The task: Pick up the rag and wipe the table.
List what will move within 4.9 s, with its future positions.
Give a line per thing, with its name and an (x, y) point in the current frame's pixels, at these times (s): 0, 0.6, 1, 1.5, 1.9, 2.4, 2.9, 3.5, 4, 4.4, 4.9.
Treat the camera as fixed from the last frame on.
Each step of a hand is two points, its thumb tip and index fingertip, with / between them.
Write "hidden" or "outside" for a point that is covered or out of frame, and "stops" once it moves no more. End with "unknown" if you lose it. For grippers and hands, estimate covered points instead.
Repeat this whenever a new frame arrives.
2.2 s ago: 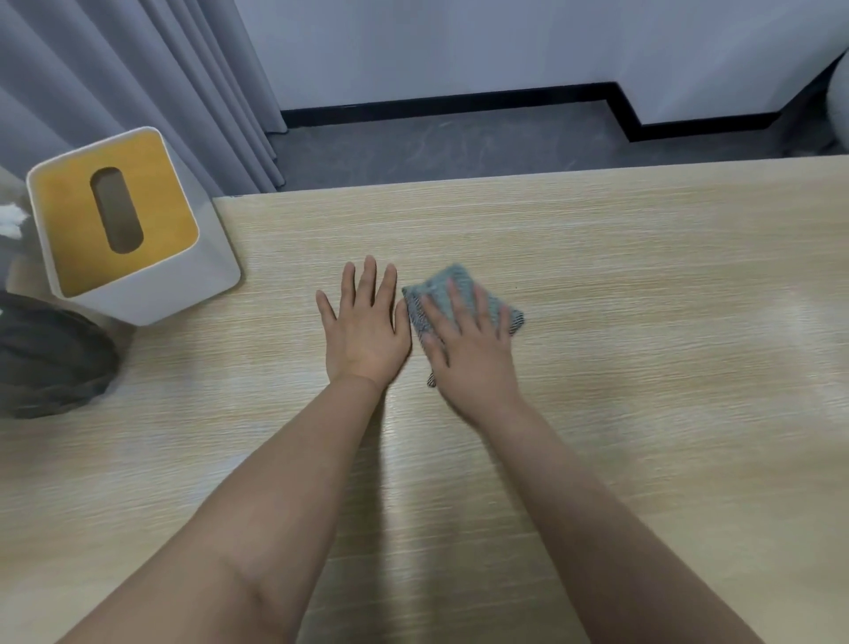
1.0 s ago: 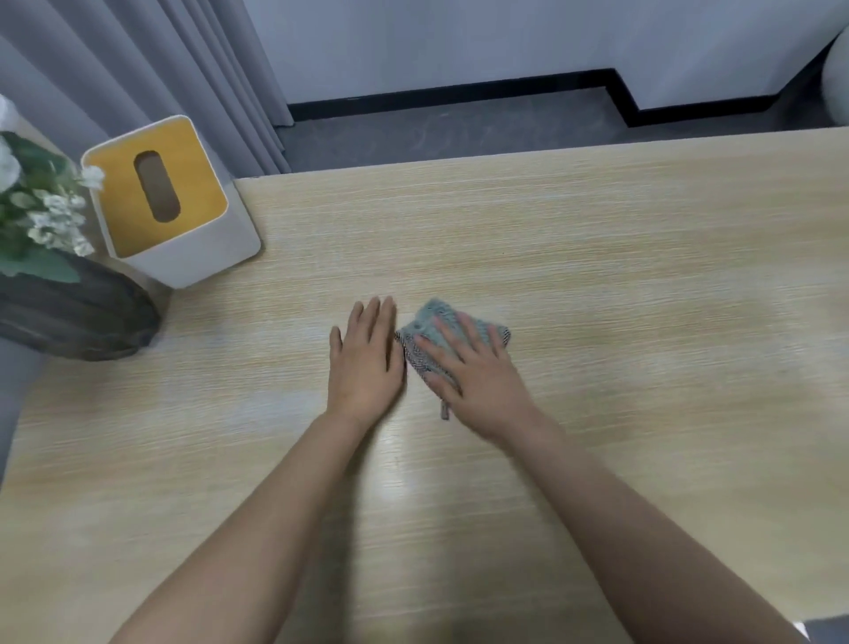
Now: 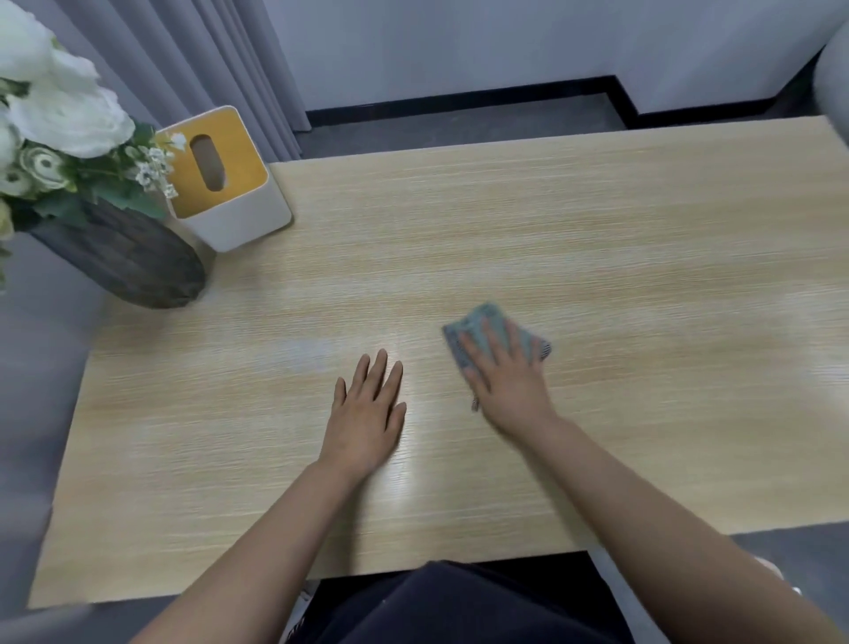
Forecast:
gray-green rag: (492, 347) (544, 359) (542, 421) (520, 503) (588, 499) (397, 505) (463, 466) (415, 454) (458, 424) (397, 386) (365, 361)
left hand: (402, 396)/(397, 357) (404, 489)/(394, 433) (409, 518)/(397, 454) (403, 538)/(397, 491) (395, 555)/(399, 504) (316, 576)/(327, 498) (313, 540)/(312, 486) (300, 562)/(311, 490) (295, 535)/(303, 495) (315, 448)/(312, 404) (317, 381)/(315, 341)
right hand: (468, 363)/(466, 326) (515, 372)/(519, 335) (522, 444)/(517, 397) (502, 539)/(489, 490) (556, 512)/(568, 464) (371, 540)/(371, 488) (421, 484)/(436, 438) (381, 478)/(384, 432) (423, 437)/(437, 395) (371, 410)/(370, 365) (345, 390)/(333, 353)

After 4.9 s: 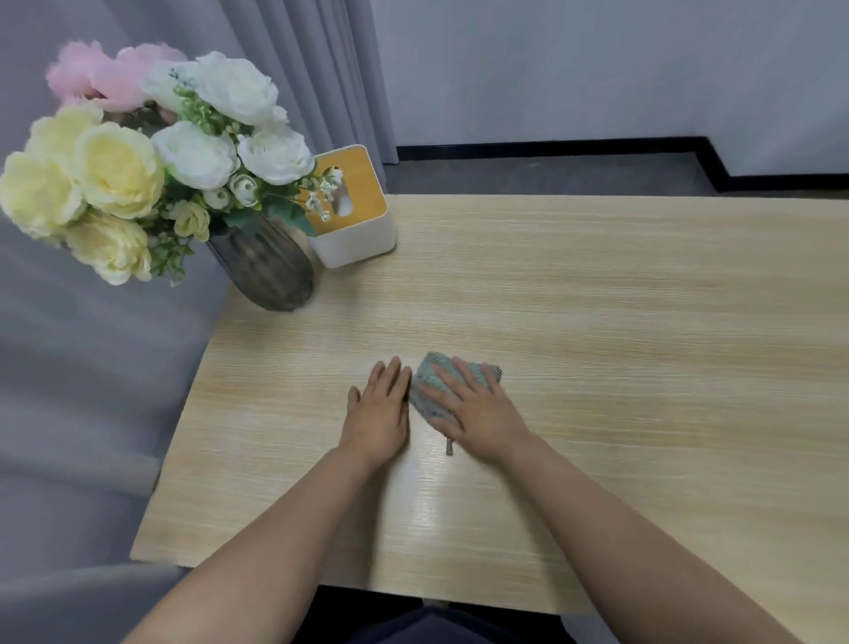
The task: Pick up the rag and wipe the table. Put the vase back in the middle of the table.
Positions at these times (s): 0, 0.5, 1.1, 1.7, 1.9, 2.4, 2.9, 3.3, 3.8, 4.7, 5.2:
gray-green rag: (451, 388) (460, 323) (482, 232) (442, 242) (450, 247) (474, 282) (475, 341) (479, 348) stops
dark glass vase with flowers: (260, 260) (260, 260) (260, 260) (260, 260) (260, 260) (260, 260) (260, 260) (260, 260) (256, 271) (467, 266) (787, 305)
left hand: (402, 399)/(404, 362) (407, 343)/(407, 313) (422, 314)/(422, 287) (423, 317)/(422, 296) (422, 315)/(422, 294) (415, 330)/(416, 301) (402, 376)/(404, 344) (315, 359)/(306, 333) (273, 300)/(248, 269) (476, 314)/(450, 254) (775, 344)/(753, 281)
right hand: (432, 413)/(420, 375) (436, 343)/(432, 312) (451, 237)/(464, 211) (421, 256)/(420, 229) (434, 259)/(430, 234) (449, 295)/(450, 267) (446, 358)/(449, 324) (344, 322)/(359, 274) (243, 276)/(275, 231) (471, 278)/(511, 227) (799, 306)/(844, 267)

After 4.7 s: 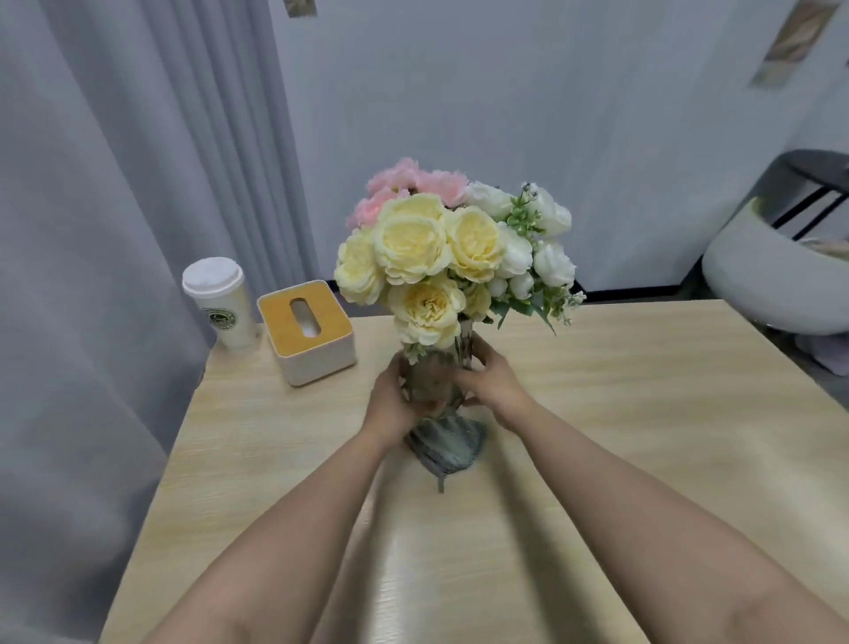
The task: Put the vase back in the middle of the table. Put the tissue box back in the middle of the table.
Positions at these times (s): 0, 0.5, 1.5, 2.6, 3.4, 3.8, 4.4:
dark glass vase with flowers: (435, 364) (631, 367) (711, 400) (717, 410) stops
white tissue box with yellow lid: (308, 333) (308, 333) (308, 333) (308, 333) (306, 328) (344, 327) (534, 334)
left hand: (449, 401)/(419, 356) (654, 395)/(626, 354) (760, 429)/(728, 384) (507, 386)/(486, 360) (284, 343)/(263, 334) (320, 349)/(323, 330) (514, 350)/(518, 326)
right hand: (444, 370)/(462, 332) (657, 366)/(672, 340) (758, 396)/(772, 371) (541, 383)/(547, 359) (334, 323)/(351, 314) (379, 335)/(372, 329) (581, 352)/(569, 340)

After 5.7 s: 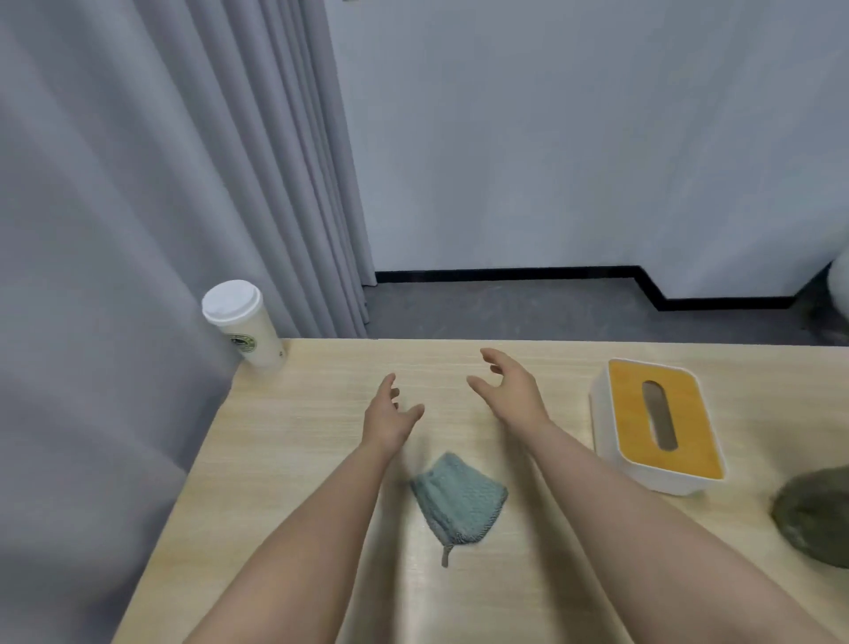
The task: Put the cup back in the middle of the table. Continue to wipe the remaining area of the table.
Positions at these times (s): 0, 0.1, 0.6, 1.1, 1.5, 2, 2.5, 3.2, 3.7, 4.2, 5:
white lidded paper cup: (244, 324) (244, 324) (244, 324) (265, 327) (362, 330) (602, 438) (751, 519) (739, 524) (737, 521) (737, 532) (737, 532)
left hand: (423, 407)/(392, 375) (374, 403)/(343, 375) (234, 342)/(211, 335) (227, 316)/(242, 316) (326, 315)/(330, 310) (601, 450)/(586, 416) (792, 531)/(765, 490) (808, 542)/(765, 500) (810, 547)/(759, 497) (671, 520)/(648, 485) (364, 504)/(360, 482)
right hand: (468, 379)/(481, 352) (412, 371)/(427, 346) (254, 311)/(277, 303) (256, 300)/(266, 292) (368, 310)/(381, 294) (665, 436)/(670, 409) outside outside outside (701, 535)/(687, 486) (433, 499)/(437, 458)

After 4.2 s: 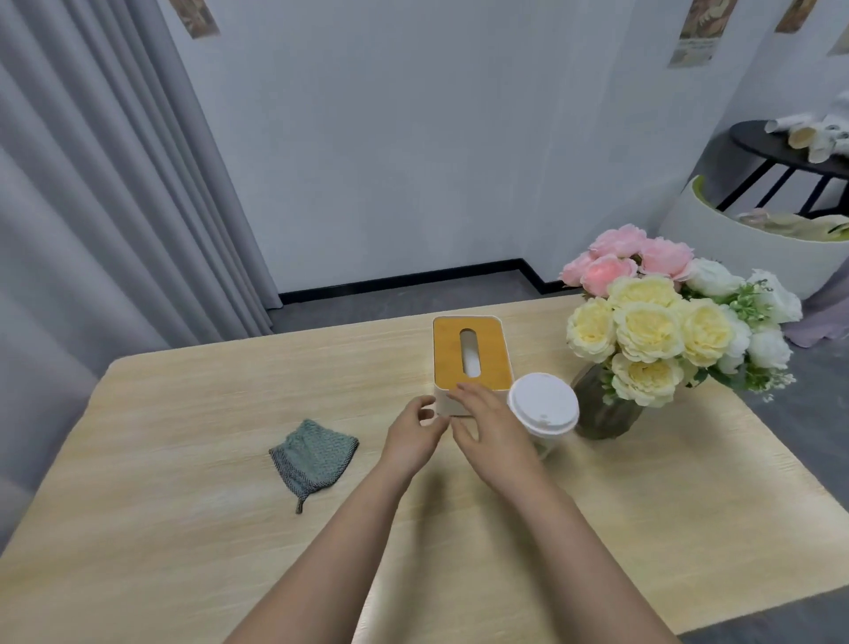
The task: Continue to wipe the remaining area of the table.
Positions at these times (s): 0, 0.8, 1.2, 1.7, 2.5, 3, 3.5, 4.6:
gray-green rag: (314, 458) (312, 454) (266, 429) (247, 412) (195, 368) (191, 372) (199, 384) (229, 404)
left hand: (446, 414)/(438, 396) (217, 475)/(218, 459) (157, 445)/(162, 424) (149, 434)/(152, 411) stops
right hand: (453, 414)/(447, 383) (286, 458)/(292, 425) (242, 426)/(250, 398) (214, 419)/(221, 401) (167, 370)/(176, 351) (163, 376)/(168, 358) (169, 384)/(182, 363) (193, 404)/(214, 385)

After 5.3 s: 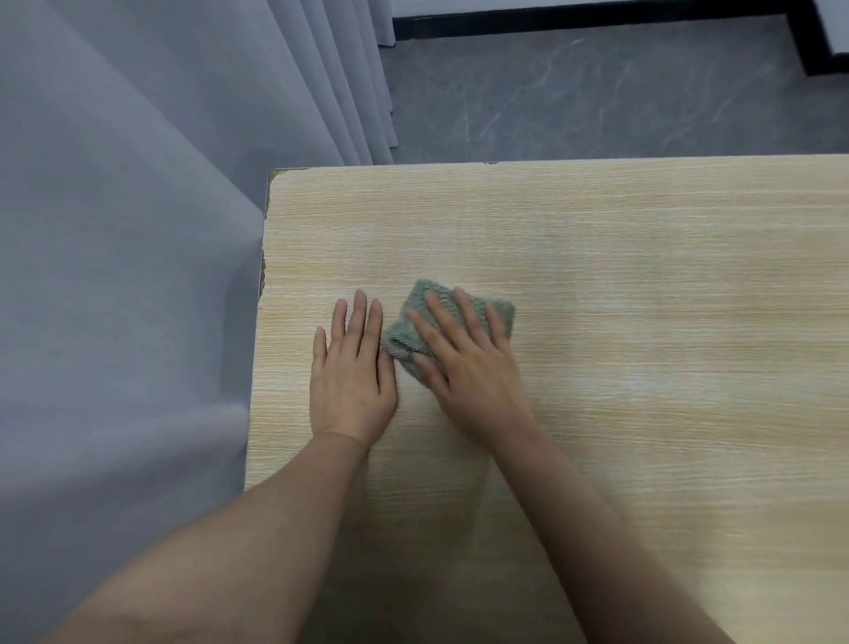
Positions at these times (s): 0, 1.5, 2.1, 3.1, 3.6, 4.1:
gray-green rag: (447, 331) (611, 363) (610, 388) (490, 457) (417, 525) (443, 521)
left hand: (383, 347)/(370, 299) (380, 442)/(361, 387) (377, 444)/(360, 388) (365, 539)/(345, 476) (364, 533)/(347, 477) (359, 542)/(345, 482)
right hand: (416, 354)/(417, 311) (588, 358)/(617, 322) (578, 385)/(607, 348) (470, 479)/(465, 422) (395, 564)/(379, 492) (424, 543)/(418, 488)

